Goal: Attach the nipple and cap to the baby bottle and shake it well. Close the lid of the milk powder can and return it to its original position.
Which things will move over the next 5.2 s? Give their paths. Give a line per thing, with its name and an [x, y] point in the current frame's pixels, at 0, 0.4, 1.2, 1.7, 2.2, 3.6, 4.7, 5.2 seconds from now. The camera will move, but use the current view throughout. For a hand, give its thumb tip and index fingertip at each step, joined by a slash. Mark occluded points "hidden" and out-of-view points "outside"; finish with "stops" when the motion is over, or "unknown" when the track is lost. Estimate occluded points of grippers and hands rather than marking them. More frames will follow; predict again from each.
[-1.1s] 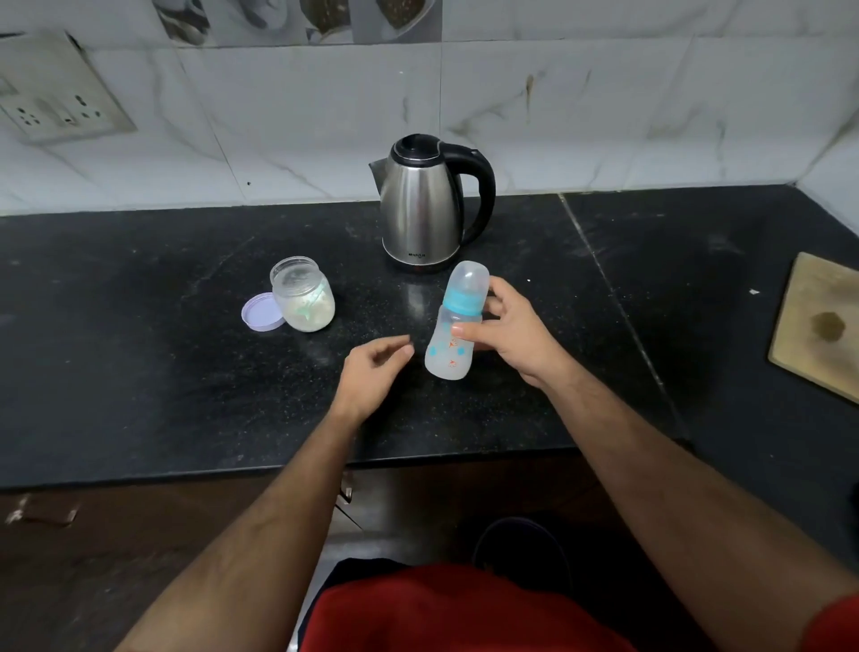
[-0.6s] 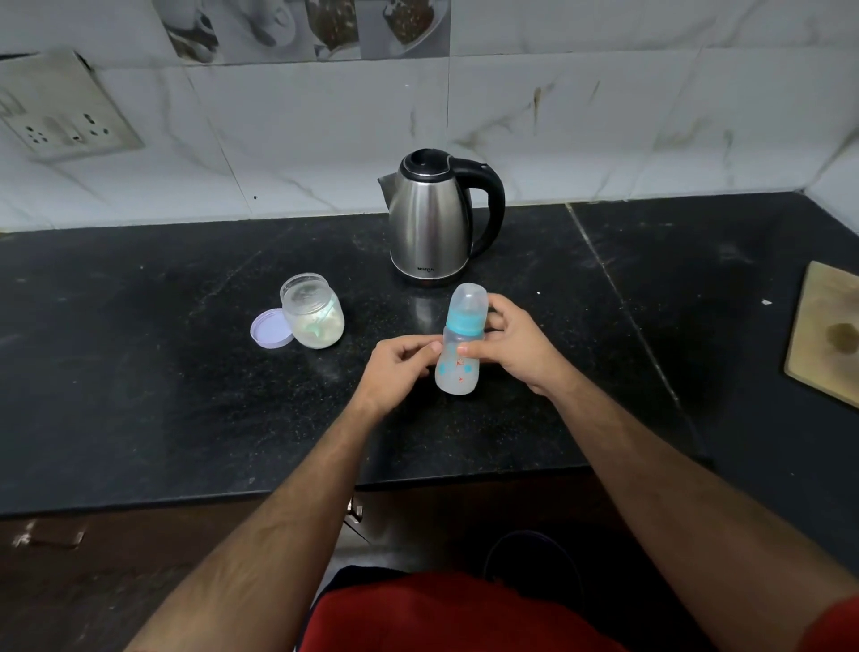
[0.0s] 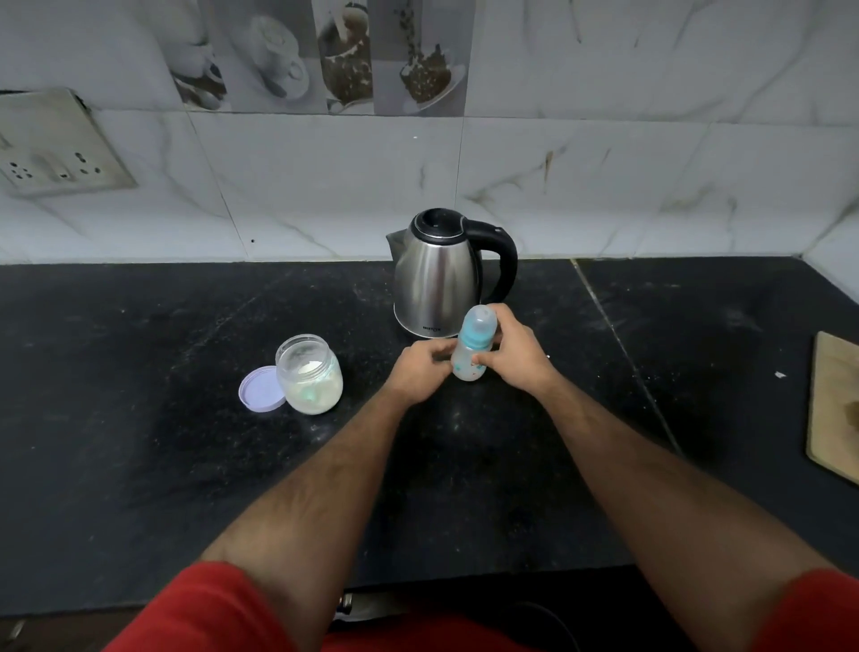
clear milk powder jar: [309, 375] [309, 375] [309, 375] [309, 375] [309, 375] [346, 346] [369, 322] [356, 313]
lavender jar lid: [264, 389] [264, 389] [264, 389] [264, 389] [264, 389] [269, 378] [352, 258] [357, 248]
left hand: [454, 369]/[465, 343] [455, 369]/[472, 342] [409, 412]/[413, 385] [280, 443]/[287, 421] [295, 398]/[271, 348] [286, 399]/[279, 352] [347, 258]/[364, 242] [352, 240]/[389, 245]
right hand: [475, 362]/[479, 314] [478, 354]/[480, 313] [442, 377]/[451, 354] [335, 438]/[338, 423] [338, 411]/[350, 356] [324, 377]/[357, 325] [345, 342]/[369, 303] [337, 346]/[348, 294]

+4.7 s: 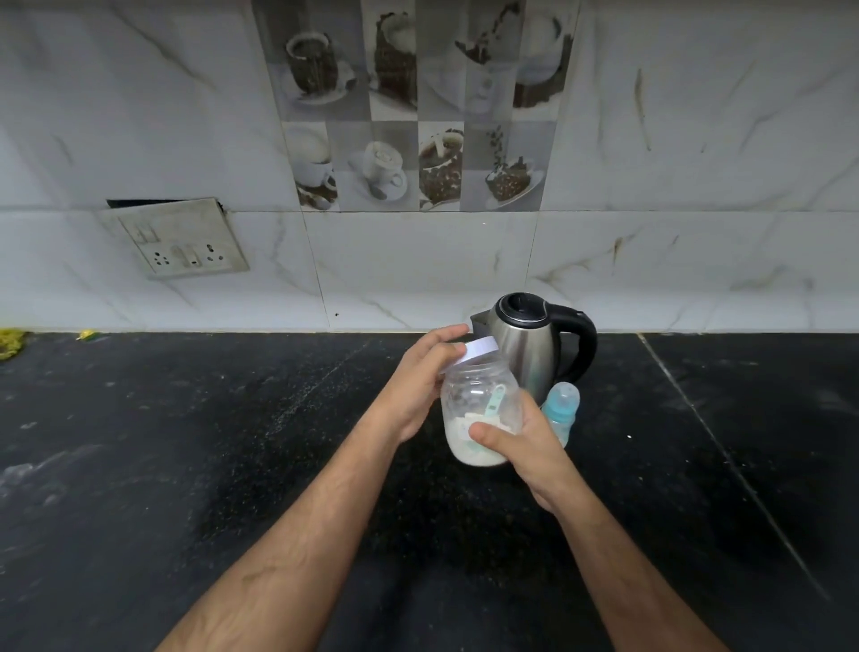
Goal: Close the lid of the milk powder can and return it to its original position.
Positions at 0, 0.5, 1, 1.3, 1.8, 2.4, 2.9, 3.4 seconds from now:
clear milk powder jar: [481, 409] [476, 402] [473, 399] [469, 397] [486, 403] [470, 417] [470, 428] [489, 473]
lavender jar lid: [470, 351] [478, 343] [483, 347] [481, 344] [485, 347] [479, 360] [475, 376] [492, 440]
left hand: [464, 350]/[473, 333] [472, 335]/[500, 338] [498, 333]/[485, 366] [501, 326]/[479, 367] [442, 348]/[442, 348] [503, 369]/[488, 332] [491, 379]/[469, 330] [482, 492]/[473, 441]
right hand: [465, 430]/[475, 389] [466, 437]/[463, 382] [447, 419]/[478, 381] [439, 408]/[474, 369] [483, 416]/[472, 382] [454, 443]/[475, 387] [452, 457]/[470, 399] [473, 511]/[500, 445]

